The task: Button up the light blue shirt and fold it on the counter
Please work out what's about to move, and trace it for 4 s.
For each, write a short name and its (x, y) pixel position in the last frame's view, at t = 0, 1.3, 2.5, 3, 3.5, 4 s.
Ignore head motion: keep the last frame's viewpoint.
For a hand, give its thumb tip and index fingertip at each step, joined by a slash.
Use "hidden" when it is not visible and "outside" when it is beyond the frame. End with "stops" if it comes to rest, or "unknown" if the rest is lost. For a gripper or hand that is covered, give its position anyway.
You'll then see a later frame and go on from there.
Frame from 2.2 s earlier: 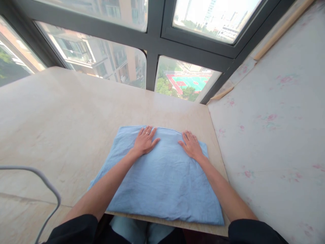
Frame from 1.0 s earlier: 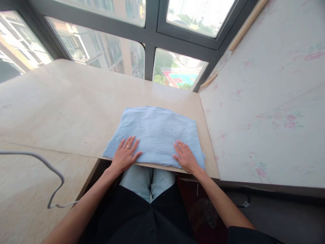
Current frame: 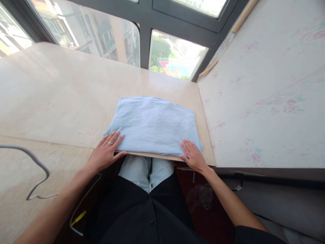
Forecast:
light blue shirt: (154, 126) (154, 129) (162, 131) (166, 128) (180, 124) (183, 128)
left hand: (126, 153)/(124, 136) (114, 137)/(106, 134) (149, 141)/(156, 127) (154, 148)/(160, 129) (189, 147)/(195, 131) (201, 156)/(204, 144)
right hand: (180, 156)/(179, 143) (131, 141)/(128, 133) (138, 108)/(141, 105) (154, 99)/(156, 101) (182, 98)/(182, 97) (195, 112)/(197, 111)

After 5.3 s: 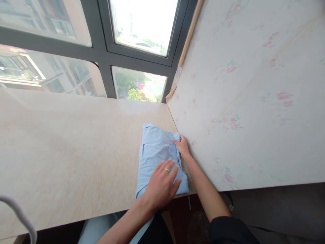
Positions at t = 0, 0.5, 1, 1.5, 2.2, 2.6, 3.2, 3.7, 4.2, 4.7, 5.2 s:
light blue shirt: (161, 158) (161, 159) (159, 159) (129, 160) (118, 163) (118, 163) (109, 165) (111, 167) (104, 176) (112, 170) (111, 170)
left hand: (178, 180)/(178, 167) (161, 176)/(160, 159) (150, 180)/(142, 161) (111, 183)/(108, 168) (106, 164)/(98, 156) (105, 166)/(97, 156) (98, 207)/(99, 195) (96, 205)/(102, 193) (94, 207)/(98, 207) (89, 209)/(93, 211) (84, 217)/(90, 220)
right hand: (173, 139)/(176, 136) (164, 140)/(166, 134) (164, 140)/(166, 134) (136, 138)/(139, 132) (134, 167)/(137, 159) (148, 164)/(146, 163) (128, 187)/(124, 177) (113, 159)/(108, 151) (99, 138)/(99, 130) (103, 132)/(108, 127) (105, 131)/(108, 128)

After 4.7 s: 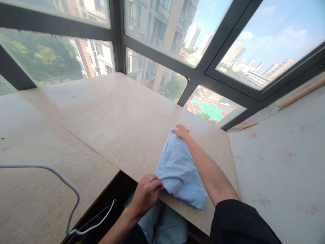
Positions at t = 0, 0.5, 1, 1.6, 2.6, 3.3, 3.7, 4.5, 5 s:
left hand: (161, 185)/(163, 189) (160, 189)/(162, 194) (171, 192)/(179, 188) (173, 198)/(177, 202) (172, 193)/(178, 192) (174, 195)/(177, 198) (182, 173)/(183, 166) (189, 158)/(188, 148) (188, 163)/(187, 152)
right hand: (172, 130)/(174, 128) (173, 130)/(174, 128) (179, 131)/(181, 128) (188, 143)/(189, 140) (190, 144)/(188, 142) (193, 142)/(191, 143) (196, 159)/(198, 153) (181, 198)/(187, 181) (191, 157)/(190, 150)

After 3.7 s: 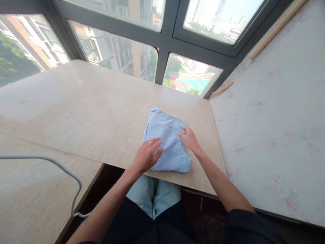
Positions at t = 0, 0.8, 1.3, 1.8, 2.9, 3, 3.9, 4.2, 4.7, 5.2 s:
left hand: (162, 149)/(163, 143) (172, 134)/(170, 125) (171, 139)/(170, 129) stops
right hand: (178, 133)/(180, 127) (168, 170)/(171, 154) (171, 132)/(170, 126) (171, 125)/(174, 118) (169, 163)/(169, 164) (170, 163)/(170, 164) (167, 173)/(167, 170) (171, 171)/(170, 173) (176, 171)/(174, 175) (175, 173)/(174, 176)

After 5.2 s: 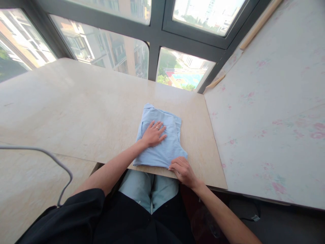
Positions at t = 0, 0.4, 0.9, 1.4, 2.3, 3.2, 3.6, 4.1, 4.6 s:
left hand: (166, 135)/(165, 127) (166, 136)/(165, 127) (166, 137)/(165, 127) (166, 139)/(167, 129) (167, 139)/(167, 130) (168, 172)/(169, 152) stops
right hand: (171, 167)/(170, 170) (173, 155)/(172, 157) (169, 120)/(171, 116) (171, 118)/(170, 118) (157, 116)/(158, 110) (158, 116)/(160, 111) (160, 119)/(161, 111) (165, 150)/(162, 140) (175, 162)/(173, 148)

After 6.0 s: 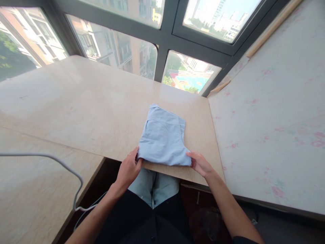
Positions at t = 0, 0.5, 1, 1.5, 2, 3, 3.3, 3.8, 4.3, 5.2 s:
left hand: (141, 157)/(140, 147) (140, 157)/(140, 145) (135, 157)/(143, 146) (141, 161)/(150, 148) (158, 132)/(159, 123) (159, 133)/(159, 123) (159, 133)/(159, 123) (159, 133)/(159, 123) (159, 133)/(159, 123) (155, 146)/(155, 134)
right hand: (185, 153)/(184, 154) (180, 154)/(183, 155) (179, 156)/(182, 155) (182, 142)/(185, 137) (157, 119)/(157, 112) (157, 117)/(159, 109) (167, 111)/(167, 107) (164, 111)/(162, 108) (167, 111)/(161, 106) (152, 121)/(152, 113)

